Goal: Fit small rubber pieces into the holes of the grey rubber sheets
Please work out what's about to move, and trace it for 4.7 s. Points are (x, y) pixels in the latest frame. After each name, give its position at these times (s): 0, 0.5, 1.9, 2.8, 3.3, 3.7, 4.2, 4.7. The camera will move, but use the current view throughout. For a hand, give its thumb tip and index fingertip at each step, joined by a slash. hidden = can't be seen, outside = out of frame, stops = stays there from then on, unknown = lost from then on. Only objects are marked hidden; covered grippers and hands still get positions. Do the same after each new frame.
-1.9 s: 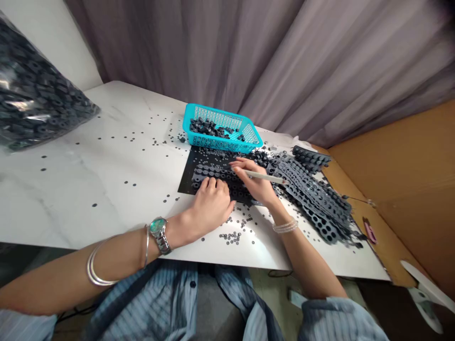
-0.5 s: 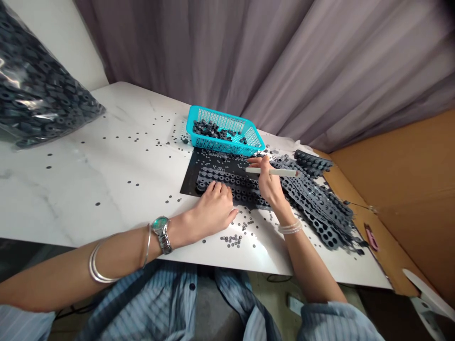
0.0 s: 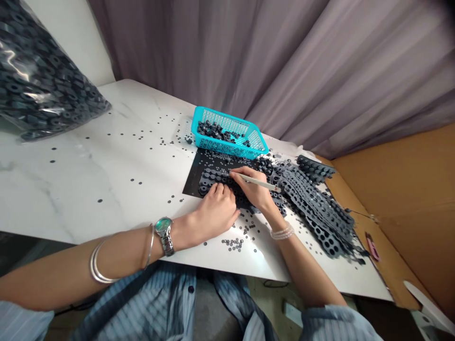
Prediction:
slim white hand tool: (257, 182) (250, 190) (247, 191) (251, 190) (242, 197) (259, 187) (297, 173) (294, 173)
dark grey perforated rubber sheet: (239, 189) (239, 192) (239, 192) (239, 191) (239, 191) (239, 190) (248, 191) (242, 188)
left hand: (239, 208)/(231, 193) (240, 209)/(231, 194) (238, 211)/(231, 191) (237, 213)/(231, 190) (238, 214)/(229, 195) (238, 213)/(230, 192) (242, 193)/(250, 176) (234, 183)/(227, 166)
right hand: (232, 173)/(230, 173) (229, 180)/(226, 179) (224, 178)/(222, 179) (226, 183)/(223, 184) (222, 182)/(218, 183) (243, 165)/(239, 164) (275, 160)/(267, 167) (273, 159)/(264, 167)

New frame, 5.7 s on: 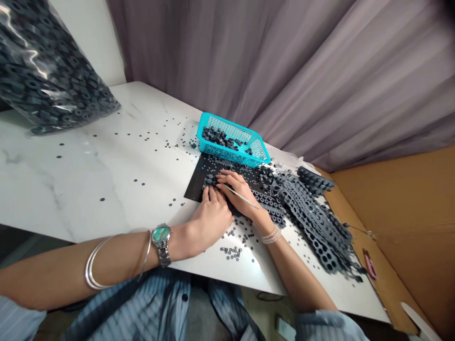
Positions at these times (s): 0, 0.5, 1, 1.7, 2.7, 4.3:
slim white hand tool: (240, 196) (254, 187) (246, 197) (253, 189) (227, 190) (303, 177)
dark grey perforated rubber sheet: (242, 199) (240, 199) (240, 201) (239, 199) (250, 206) (288, 206)
left hand: (230, 213)/(221, 196) (232, 214)/(222, 192) (231, 215)/(222, 194) (231, 215)/(222, 191) (232, 216)/(221, 195) (221, 201)/(218, 193)
right hand: (219, 185)/(215, 184) (234, 175)/(232, 177) (223, 188)/(220, 189) (235, 173)/(232, 173) (213, 173)/(210, 175) (288, 159)/(283, 164)

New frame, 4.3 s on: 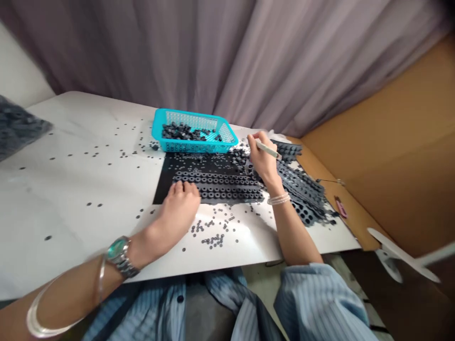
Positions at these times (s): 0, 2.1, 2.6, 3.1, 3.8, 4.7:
slim white hand tool: (267, 150) (368, 102) (260, 144) (273, 177) (280, 177) (270, 199)
dark grey perforated rubber sheet: (219, 186) (91, 157) stops
grey studded rubber sheet: (287, 150) (310, 124) (211, 147) (189, 154) (194, 184) (183, 183)
right hand: (250, 137)/(248, 142) (349, 77)/(336, 85) (234, 140)/(233, 151) (243, 182)/(243, 182) (260, 159)/(249, 160) (244, 187)/(239, 184)

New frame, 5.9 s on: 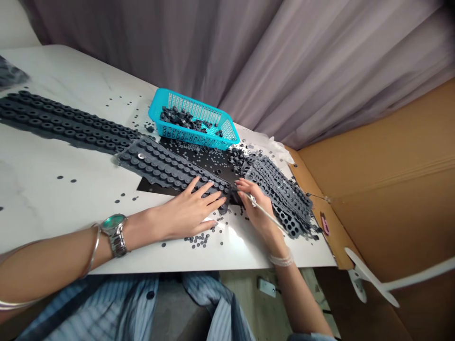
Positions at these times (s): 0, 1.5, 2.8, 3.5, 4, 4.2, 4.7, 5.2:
slim white hand tool: (263, 211) (252, 202) (253, 208) (265, 190) (247, 196) (243, 199) (261, 181) (250, 202)
left hand: (217, 221)/(227, 200) (221, 221)/(228, 199) (220, 220)/(227, 200) (225, 221)/(230, 198) (221, 214)/(224, 196) (222, 215)/(224, 196) (227, 215)/(228, 194) (221, 213)/(222, 195)
right hand: (241, 193)/(236, 191) (230, 188)/(226, 187) (230, 194)/(225, 192) (248, 177)/(245, 177) (226, 185)/(222, 183) (225, 184)/(221, 182) (243, 169)/(240, 170) (227, 189)/(222, 186)

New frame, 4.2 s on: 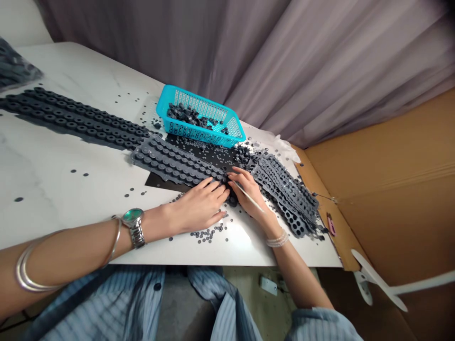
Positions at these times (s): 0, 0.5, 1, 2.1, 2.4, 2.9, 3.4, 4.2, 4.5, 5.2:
slim white hand tool: (249, 197) (267, 179) (256, 200) (267, 189) (250, 192) (248, 187) (249, 186) (253, 178) (262, 192) (248, 199)
right hand: (231, 181)/(226, 179) (249, 167)/(246, 167) (233, 186)/(228, 183) (244, 174)/(240, 174) (229, 178)/(225, 176) (236, 169)/(232, 168) (229, 174)/(225, 173) (238, 164)/(234, 163) (239, 179)/(235, 178) (230, 178)/(225, 176)

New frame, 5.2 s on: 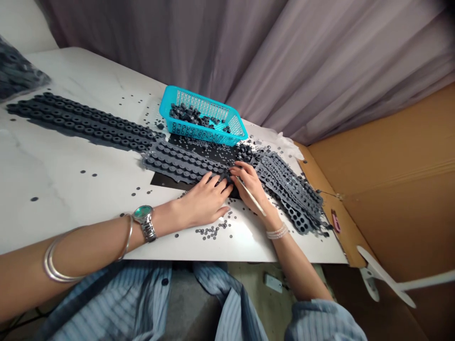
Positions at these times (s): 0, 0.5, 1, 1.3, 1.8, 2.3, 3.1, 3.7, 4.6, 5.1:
slim white hand tool: (252, 197) (250, 188) (262, 184) (251, 191) (242, 195) (269, 173) (245, 189) (266, 169) (234, 183) (259, 167)
grey studded rubber sheet: (194, 168) (197, 167) (197, 167) (197, 167) (198, 167) (203, 169) stops
left hand: (230, 207)/(233, 187) (231, 207)/(234, 187) (230, 207)/(233, 185) (231, 207)/(230, 188) (232, 208)/(232, 188) (231, 207)/(235, 186) (229, 204)/(226, 185) (230, 202)/(230, 182) (224, 201)/(222, 183) (226, 203)/(227, 182)
right hand: (233, 176)/(228, 175) (243, 167)/(239, 165) (240, 171)/(235, 170) (229, 178)/(225, 176) (228, 174)/(223, 171) (256, 162)/(253, 163) (223, 176)/(219, 173) (249, 158)/(247, 160) (216, 171)/(213, 170) (243, 158)/(241, 160)

